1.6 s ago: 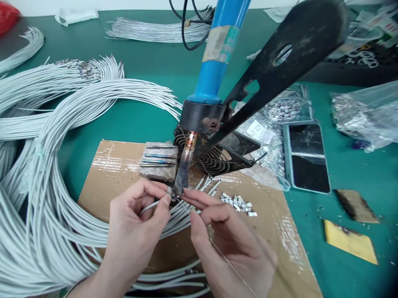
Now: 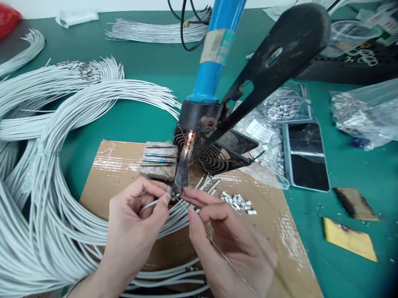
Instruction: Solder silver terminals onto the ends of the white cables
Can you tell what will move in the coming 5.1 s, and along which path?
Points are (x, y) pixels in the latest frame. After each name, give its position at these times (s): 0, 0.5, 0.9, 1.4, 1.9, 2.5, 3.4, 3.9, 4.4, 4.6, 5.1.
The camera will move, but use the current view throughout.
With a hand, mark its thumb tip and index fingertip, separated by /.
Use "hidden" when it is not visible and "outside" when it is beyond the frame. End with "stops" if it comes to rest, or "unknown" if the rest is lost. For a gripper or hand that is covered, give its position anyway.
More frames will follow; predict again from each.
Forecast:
yellow sponge pad: (349, 239) (349, 239) (349, 239) (349, 239) (349, 239) (349, 239) (349, 239) (349, 239) (349, 239) (349, 239) (327, 225)
thin solder wire: (228, 261) (228, 260) (228, 261) (228, 260) (227, 258) (226, 257) (224, 258) (237, 250) hidden hidden hidden
white cable: (149, 205) (149, 205) (149, 207) (149, 208) (149, 208) (150, 210) (148, 211) (150, 215) (174, 260) (204, 280) outside
small silver terminal: (177, 195) (177, 195) (178, 196) (177, 196) (177, 197) (177, 197) (177, 198) (177, 202) (203, 245) (230, 267) outside
left hand: (170, 195)/(168, 201) (171, 196)/(168, 201) (171, 196)/(169, 203) (171, 195)/(170, 202) (172, 196)/(170, 203) (171, 197)/(170, 204) (170, 199)/(168, 206) (171, 204)/(168, 211) (187, 243)/(189, 253) (186, 272)/(194, 287) (173, 290)/(175, 290)
right hand: (190, 209)/(193, 226) (189, 209)/(192, 225) (190, 209)/(193, 224) (189, 208)/(192, 223) (190, 208)/(191, 223) (188, 207)/(189, 221) (186, 208)/(187, 220) (216, 204)/(214, 210) unknown

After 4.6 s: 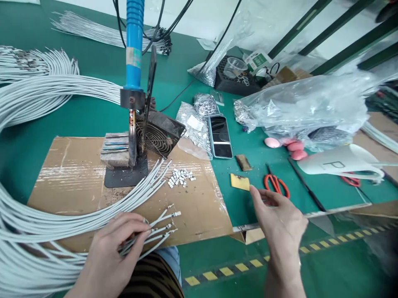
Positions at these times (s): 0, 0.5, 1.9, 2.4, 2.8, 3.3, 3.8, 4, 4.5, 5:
yellow sponge pad: (240, 182) (228, 175) (144, 186) (233, 181) stops
thin solder wire: hidden hidden (166, 215) (217, 207) (253, 201) (178, 215) (172, 214) (171, 212) (173, 221) (179, 210)
white cable: (157, 221) (160, 248) (152, 236) stops
white cable: hidden hidden hidden (111, 215) (118, 216) (127, 217) (131, 225) (132, 224) (131, 220) (133, 221)
small silver terminal: (177, 214) (185, 244) hidden (183, 233) (183, 233) hidden hidden hidden hidden hidden
left hand: (148, 229)/(154, 236) (140, 249)/(142, 251) (126, 192)/(132, 185) (96, 216)/(101, 218) unknown
right hand: (252, 188)/(256, 194) (229, 174)/(238, 174) (154, 181)/(155, 178) unknown

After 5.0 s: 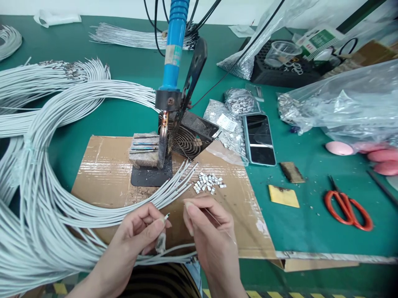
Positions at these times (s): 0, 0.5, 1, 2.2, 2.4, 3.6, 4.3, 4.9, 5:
thin solder wire: (210, 222) (202, 236) (207, 229) (196, 233) (198, 234) (227, 225) (209, 222) (194, 201) (193, 202)
white cable: (158, 223) (155, 220) (153, 228) (144, 222) (146, 225) (143, 215) (144, 213) (144, 207) (144, 204)
small silver terminal: hidden hidden hidden hidden hidden (189, 201) (168, 206) (169, 202) (168, 199)
left hand: (167, 214)/(161, 231) (166, 213)/(159, 232) (169, 220)/(160, 238) (169, 211)/(159, 219) (169, 215)/(161, 222) (166, 208)/(158, 213) (168, 210)/(159, 212) (167, 202)/(160, 207) (167, 199)/(160, 206)
right hand: (182, 205)/(181, 208) (167, 216)/(162, 212) (169, 223)/(169, 230) (172, 217)/(164, 221) (172, 209)/(172, 227) (191, 201)/(193, 201) (169, 201)/(165, 202) (194, 197)/(177, 186) (197, 197)/(186, 180)

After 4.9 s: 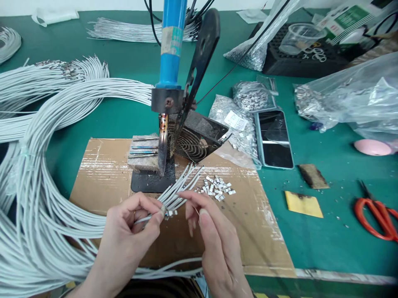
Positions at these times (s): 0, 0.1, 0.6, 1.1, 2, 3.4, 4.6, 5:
thin solder wire: (198, 214) (197, 214) (209, 242) (204, 232) (206, 229) (206, 223) stops
white cable: (143, 219) (143, 217) (139, 204) (138, 199) (138, 196) (136, 190) stops
small silver terminal: (170, 214) (170, 210) (165, 193) (162, 186) (163, 183) (163, 180) stops
left hand: (168, 214)/(161, 221) (168, 211)/(161, 218) (161, 196)/(156, 203) (157, 189)/(154, 195) (157, 187)/(155, 192) (158, 181)/(154, 188) stops
right hand: (199, 209)/(180, 195) (202, 208)/(189, 189) (184, 203)/(185, 220) (174, 197)/(176, 210) (175, 194)/(177, 206) (175, 190)/(178, 202) stops

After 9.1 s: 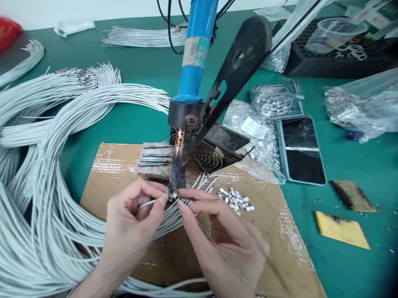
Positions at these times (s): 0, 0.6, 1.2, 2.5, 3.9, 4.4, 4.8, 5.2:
thin solder wire: (220, 250) (220, 250) (221, 251) (225, 268) (341, 297) (322, 283) (321, 283) (277, 280)
white cable: (147, 204) (147, 204) (147, 205) (154, 241) (179, 278) stops
white cable: hidden hidden hidden hidden (156, 245) (159, 244) (162, 243) (165, 248)
small silver terminal: (174, 195) (175, 195) (175, 195) (180, 224) (196, 278) stops
tiny metal clip: hidden hidden hidden hidden hidden (246, 207) (247, 213) (213, 236)
left hand: (169, 196)/(166, 202) (169, 195)/(168, 201) (166, 194)/(166, 202) (177, 234)/(167, 239) (118, 265)/(135, 267) outside (174, 236)/(170, 247) (178, 242)/(172, 252)
right hand: (184, 205)/(185, 217) (184, 204)/(184, 215) (184, 205)/(184, 216) (185, 214)/(183, 231) (321, 234)/(260, 224) (250, 207)/(251, 205) (250, 213)/(252, 213) (214, 233)/(215, 236)

